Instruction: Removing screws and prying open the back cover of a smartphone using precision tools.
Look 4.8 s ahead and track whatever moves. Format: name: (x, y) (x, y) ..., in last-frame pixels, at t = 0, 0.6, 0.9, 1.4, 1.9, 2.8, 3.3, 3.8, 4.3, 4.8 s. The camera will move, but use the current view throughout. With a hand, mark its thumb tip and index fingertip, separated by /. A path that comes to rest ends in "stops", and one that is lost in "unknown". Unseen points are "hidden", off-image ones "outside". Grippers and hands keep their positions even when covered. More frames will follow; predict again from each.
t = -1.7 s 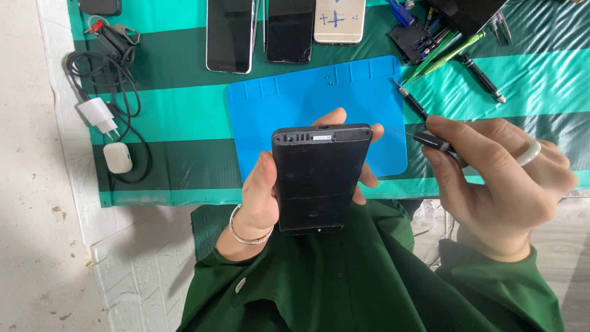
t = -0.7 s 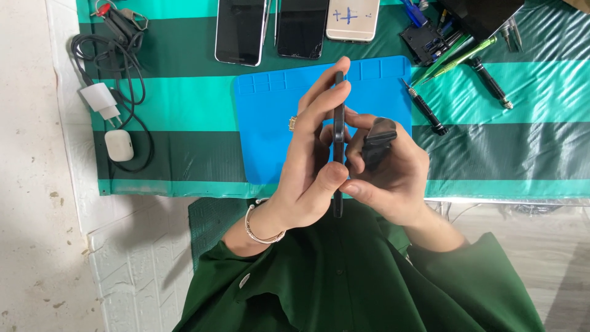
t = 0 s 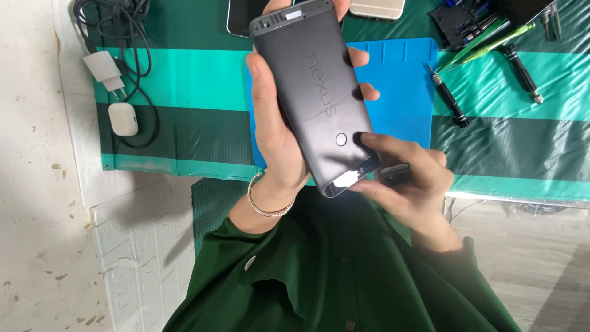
black Nexus smartphone: (315, 97) (325, 88) (345, 103) (385, 114) (396, 129) (384, 125) (328, 117) (322, 128) hidden outside
black-handled pry knife: (395, 172) (406, 150) (399, 140) hidden hidden hidden (367, 153) (472, 113) outside outside
left hand: (251, 62)/(300, 6) (290, 83)/outside (349, 153)/(303, 38) (420, 181)/(370, 98) (442, 194)/(402, 118) (396, 192)/(377, 98) (274, 132)/(314, 63) (252, 86)/(336, 53) unknown
right hand: (351, 192)/(371, 141) (377, 190)/(385, 108) (372, 186)/(376, 118) (383, 176)/(380, 149) (369, 141)/(366, 107) (364, 203)/(356, 124) (323, 189)/(367, 115) (454, 122)/(440, 96) (502, 19)/outside outside

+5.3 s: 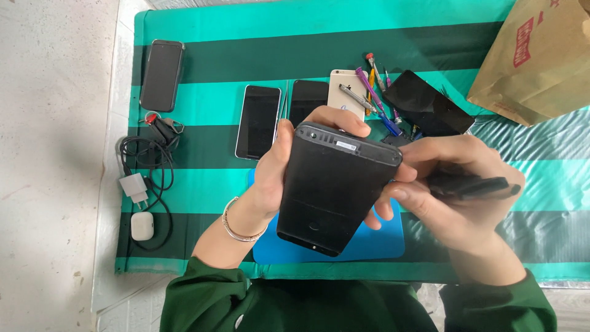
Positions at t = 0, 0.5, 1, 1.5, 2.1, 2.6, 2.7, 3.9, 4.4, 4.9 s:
black Nexus smartphone: (334, 189) (337, 188) (349, 189) (346, 191) (328, 141) (321, 145) (321, 146) (321, 154) stops
black-handled pry knife: (472, 187) (466, 183) (447, 162) (452, 138) (407, 136) (396, 160) (399, 160) (386, 179) stops
left hand: (284, 124)/(360, 137) (304, 108)/(368, 122) (356, 118)/(370, 152) (367, 124)/(376, 156) (315, 86)/(338, 91) (300, 90)/(326, 92) (300, 91)/(326, 95) (296, 99)/(313, 103) (294, 104)/(305, 105) (289, 107)/(297, 103)
right hand: (393, 187)/(408, 155) (392, 178)/(416, 125) (382, 174)/(392, 133) (384, 148)/(388, 122) (364, 164)/(359, 92) (351, 182)/(352, 112) (351, 183)/(355, 114) (350, 203)/(344, 160) (353, 201)/(343, 162) (354, 198)/(357, 184)

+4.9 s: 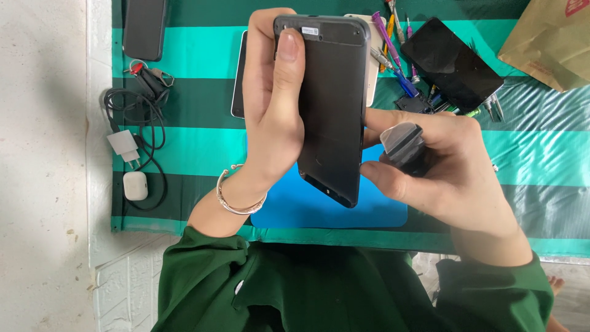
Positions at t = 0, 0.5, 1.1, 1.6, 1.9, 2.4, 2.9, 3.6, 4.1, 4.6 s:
black Nexus smartphone: (332, 111) (297, 62) (314, 50) (278, 46) (269, 51) (262, 57) (255, 57) (247, 51) (290, 45) (300, 49)
black-handled pry knife: (406, 149) (414, 68) (463, 64) (461, 146) (441, 163) (432, 154) (435, 152) (481, 136) (476, 134) (437, 117)
left hand: (291, 43)/(302, 42) (225, 16)/outside (326, 102)/outside (324, 100)/outside (333, 115)/(156, 1) (332, 121)/(136, 14) (319, 115)/(127, 2) (290, 100)/outside (295, 72)/outside (344, 96)/outside
right hand: (365, 166)/(368, 150) (365, 108)/(353, 76) (406, 92)/(385, 75) (431, 135)/(420, 113) (413, 160)/(410, 115) (423, 151)/(409, 105) (422, 148)/(406, 110) (453, 119)/(437, 86) (404, 144)/(414, 79) (382, 149)/(372, 78)

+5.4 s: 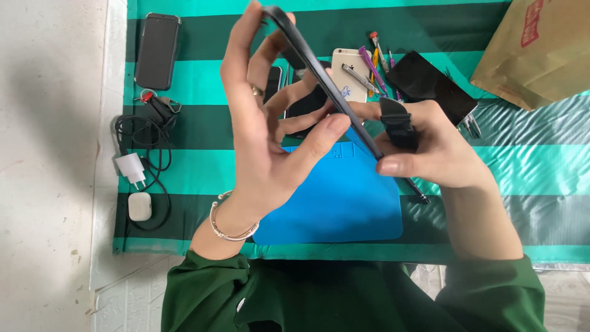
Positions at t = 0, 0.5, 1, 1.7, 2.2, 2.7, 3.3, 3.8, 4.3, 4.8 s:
black Nexus smartphone: (327, 85) (340, 102) (348, 150) (329, 157) (279, 180) (299, 185) (302, 190) (298, 190) stops
black-handled pry knife: (398, 124) (396, 129) (385, 171) (365, 178) (341, 206) (375, 202) stops
left hand: (344, 119)/(258, 24) (353, 125)/(305, 60) (347, 152)/(325, 96) (340, 138)/(314, 109) (279, 166)/(272, 139) (299, 168)/(298, 142) (302, 173)/(302, 147) (298, 171)/(298, 146) stops
right hand: (378, 166)/(344, 111) (365, 172)/(347, 120) (365, 209)/(377, 190) (343, 201)/(354, 205) (336, 211)/(338, 192) (387, 261)/(403, 258) (377, 327)/(376, 315) outside outside outside

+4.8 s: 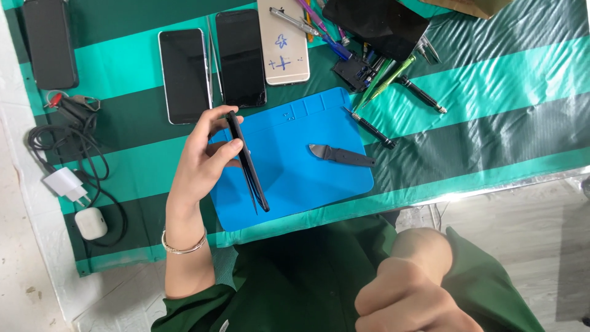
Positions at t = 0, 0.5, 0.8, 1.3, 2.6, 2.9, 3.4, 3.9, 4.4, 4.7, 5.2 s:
black Nexus smartphone: (248, 162) (250, 161) (249, 159) (251, 159) (253, 159) (252, 159) (255, 162) (249, 159) (231, 150) (240, 150) (230, 167)
gray precision screwdriver: hidden hidden hidden (430, 45) (434, 45) (480, 33) (416, 137) (402, 143) (416, 138) (349, 202) (340, 208)
left hand: (240, 140)/(237, 112) (242, 138)/(241, 111) (241, 135)/(242, 109) (244, 135)/(244, 108) (244, 135)/(245, 111) (243, 135)/(243, 110) (246, 138)/(247, 113) (239, 135)/(241, 109) (205, 131)/(195, 98) (217, 143)/(188, 100) (224, 169)/(176, 115)
right hand: outside (318, 269)/(342, 266) (411, 73)/(417, 75) (440, 55)/(445, 52) (444, 51)/(444, 51) (501, 44)/(499, 39) (413, 74)/(411, 72) (393, 146)/(410, 137) (414, 147)/(411, 136) (370, 199)/(352, 186) (358, 204)/(343, 186)

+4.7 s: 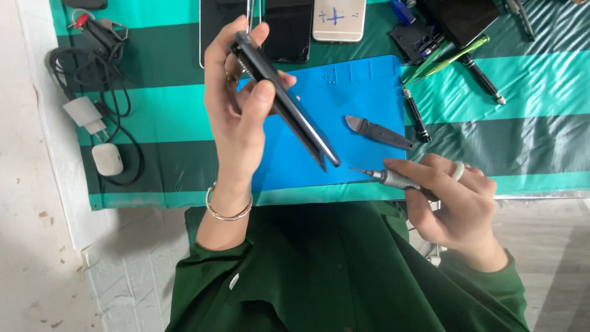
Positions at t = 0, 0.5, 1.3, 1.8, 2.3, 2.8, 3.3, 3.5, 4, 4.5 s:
black Nexus smartphone: (289, 101) (282, 115) (281, 105) (305, 91) (303, 96) (304, 97) (296, 99) (294, 101) (293, 102) (280, 96)
gray precision screwdriver: (396, 180) (389, 184) (381, 174) (348, 144) (345, 143) (339, 147) (336, 149) (334, 151) (337, 155) (444, 104)
left hand: (267, 88)/(240, 31) (278, 116)/(230, 43) (317, 130)/(253, 68) (317, 82)/(291, 46) (324, 91)/(285, 62) (323, 94)/(285, 66) (326, 101)/(274, 70) (321, 102)/(271, 76) (320, 100)/(272, 68) (297, 88)/(248, 50)
right hand: (416, 182)/(396, 164) (406, 184)/(389, 163) (386, 185)/(387, 155) (345, 150)/(346, 129) (343, 149)/(343, 128) (338, 150)/(338, 133) (333, 153)/(335, 135) (332, 153)/(335, 137) (340, 159)/(342, 141) (435, 104)/(442, 95)

